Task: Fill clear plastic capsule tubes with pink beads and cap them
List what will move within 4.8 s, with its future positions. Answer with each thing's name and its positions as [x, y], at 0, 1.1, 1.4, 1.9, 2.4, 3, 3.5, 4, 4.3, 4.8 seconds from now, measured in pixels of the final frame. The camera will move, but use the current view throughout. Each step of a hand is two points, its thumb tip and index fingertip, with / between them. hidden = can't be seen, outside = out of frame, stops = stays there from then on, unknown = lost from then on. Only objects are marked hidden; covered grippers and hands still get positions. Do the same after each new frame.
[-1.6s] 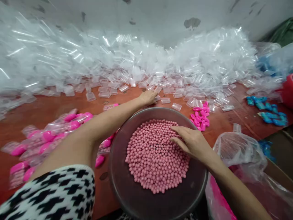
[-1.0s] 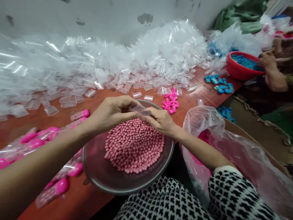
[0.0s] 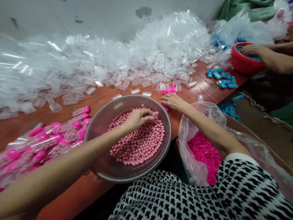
clear plastic capsule tube: [152, 115] [156, 119] [141, 119] [135, 120] [131, 123] [129, 123] [131, 128] [118, 128] [58, 146] hidden
pink flip-top cap: hidden [158, 110] [156, 108] [147, 113] [137, 117] [136, 116] [141, 122] [128, 123] [70, 136] hidden
clear plastic capsule tube: hidden hidden hidden hidden hidden hidden hidden [105, 99] [105, 99] [113, 99]
left hand: [156, 118]/[154, 119] [154, 121]/[155, 123] [141, 123]/[145, 118] [133, 125]/[139, 116] [135, 126]/[141, 118] [129, 123]/[138, 115] [136, 128]/[140, 123] [116, 132]/[123, 127] [69, 113]/[74, 110] [112, 100]/[114, 94]
right hand: [164, 104]/[162, 104] [157, 110]/[154, 103] [155, 111]/[151, 104] [147, 117]/[139, 109] [135, 123]/[129, 115] [136, 126]/[129, 113] [133, 127]/[132, 127] [125, 121]/[122, 128] [133, 111]/[133, 112] [131, 117]/[133, 117]

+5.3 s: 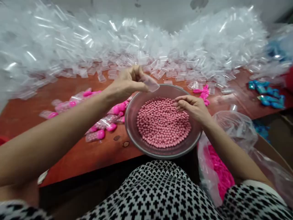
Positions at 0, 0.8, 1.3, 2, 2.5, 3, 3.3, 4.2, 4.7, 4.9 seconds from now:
clear plastic capsule tube: [151, 84] [184, 111] [183, 109] [171, 104] [163, 96] [164, 98] [168, 104] [170, 107] [174, 106] [171, 104]
pink flip-top cap: hidden hidden [193, 98] [198, 95] [174, 105] [175, 104] [176, 103] [176, 105] [180, 104] [176, 102]
pink flip-top cap: hidden hidden hidden [200, 103] [170, 104] stops
left hand: [151, 88]/[146, 83] [182, 113]/[179, 115] [186, 114]/[181, 109] [178, 105]/[174, 102] [169, 97]/[167, 94] [169, 98]/[166, 95] [173, 102]/[171, 101] [175, 109]/[178, 107] [178, 109]/[181, 106] [175, 107]/[178, 104]
right hand: [178, 101]/[175, 101] [221, 100]/[217, 101] [199, 102]/[197, 102] [197, 96]/[201, 97] [180, 106]/[178, 105] [171, 110]/[170, 110] [175, 102]/[177, 97] [178, 109]/[173, 103] [180, 105]/[178, 101] [178, 105]/[175, 99]

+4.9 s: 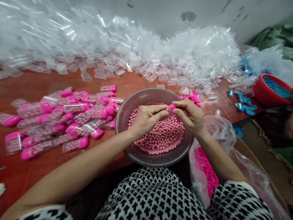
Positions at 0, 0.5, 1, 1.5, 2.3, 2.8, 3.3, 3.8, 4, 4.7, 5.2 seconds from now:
clear plastic capsule tube: [167, 111] [164, 116] [166, 112] [167, 119] hidden hidden hidden hidden hidden hidden hidden
pink flip-top cap: [172, 108] [165, 112] [175, 108] [176, 116] hidden hidden hidden hidden hidden hidden hidden
clear plastic capsule tube: hidden hidden hidden hidden hidden [154, 76] [141, 68] [153, 82] [158, 88] [179, 112] [172, 118]
pink flip-top cap: hidden hidden hidden hidden [183, 97] [183, 97] [183, 97] [184, 100] [192, 97] [198, 107] [179, 115]
left hand: [171, 114]/[174, 111] [168, 117]/[170, 120] [172, 110]/[173, 106] [171, 118]/[175, 115] [119, 85]/[121, 83] [151, 81]/[152, 81] [146, 72]/[145, 70] [162, 112]/[159, 116] [173, 116]/[172, 118] [181, 116]/[179, 110] [173, 122]/[175, 118]
right hand: [174, 111]/[171, 106] [171, 121]/[169, 119] [188, 116]/[180, 106] [178, 116]/[171, 118] [176, 104]/[170, 105] [176, 100]/[172, 103] [189, 97]/[185, 96] [184, 100]/[184, 101] [191, 101]/[196, 101] [197, 109]/[198, 100] [181, 120]/[176, 112]

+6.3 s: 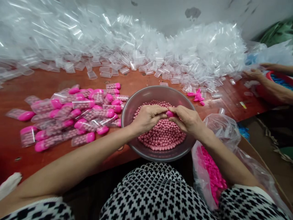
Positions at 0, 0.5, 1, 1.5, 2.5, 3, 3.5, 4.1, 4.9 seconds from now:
pink flip-top cap: [170, 114] [172, 105] [175, 109] [171, 110] hidden hidden hidden hidden hidden
left hand: [169, 115]/[173, 114] [170, 108]/[170, 102] [169, 111]/[171, 107] [168, 112]/[171, 110] [168, 105]/[169, 105] unknown
right hand: [170, 118]/[166, 113] [181, 117]/[177, 104] [184, 112]/[178, 108] [170, 109]/[165, 111] [201, 103]/[196, 101] [185, 113]/[183, 113] [193, 96]/[189, 95] [164, 78]/[163, 75] [160, 97]/[158, 82]

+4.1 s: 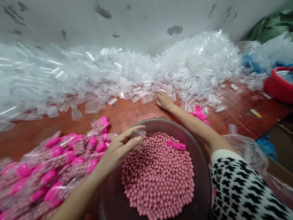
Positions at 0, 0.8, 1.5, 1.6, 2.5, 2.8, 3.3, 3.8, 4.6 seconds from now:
pink flip-top cap: [176, 145] [176, 145] [176, 145] [176, 145] [180, 143] [182, 142] [168, 186] [170, 187] [164, 179]
clear plastic capsule tube: [139, 134] [141, 133] [154, 172] [156, 174] [174, 191] [164, 182] [164, 181] [165, 181] [158, 186]
left hand: [143, 137]/[145, 129] [144, 141]/[144, 120] [154, 178]/[152, 176] [156, 177]/[155, 180] [181, 208]/[177, 189] [173, 197]/[170, 175] [172, 194]/[170, 181] [172, 192]/[172, 181] [172, 197]/[172, 190]
right hand: [157, 101]/[156, 97] [150, 147]/[145, 122] [186, 146]/[183, 139] [188, 143]/[185, 140] [175, 146]/[176, 144] [184, 156]/[175, 144] [180, 206]/[165, 183] [181, 203]/[169, 185] [173, 191]/[165, 177]

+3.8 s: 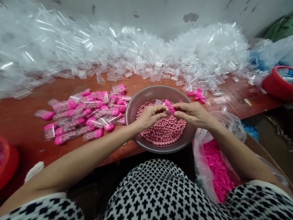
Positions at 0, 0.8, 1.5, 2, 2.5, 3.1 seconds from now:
pink flip-top cap: [170, 107] [165, 110] [170, 112] [165, 104] [165, 104] hidden
left hand: [170, 115]/[170, 114] [170, 114]/[169, 118] [169, 116]/[168, 116] [168, 110]/[164, 111] [167, 111]/[164, 111] [122, 88]/[116, 78]
right hand: [175, 112]/[169, 110] [170, 115]/[166, 112] [167, 119]/[160, 105] [162, 117]/[164, 99] [162, 116]/[163, 98] [163, 115]/[158, 110]

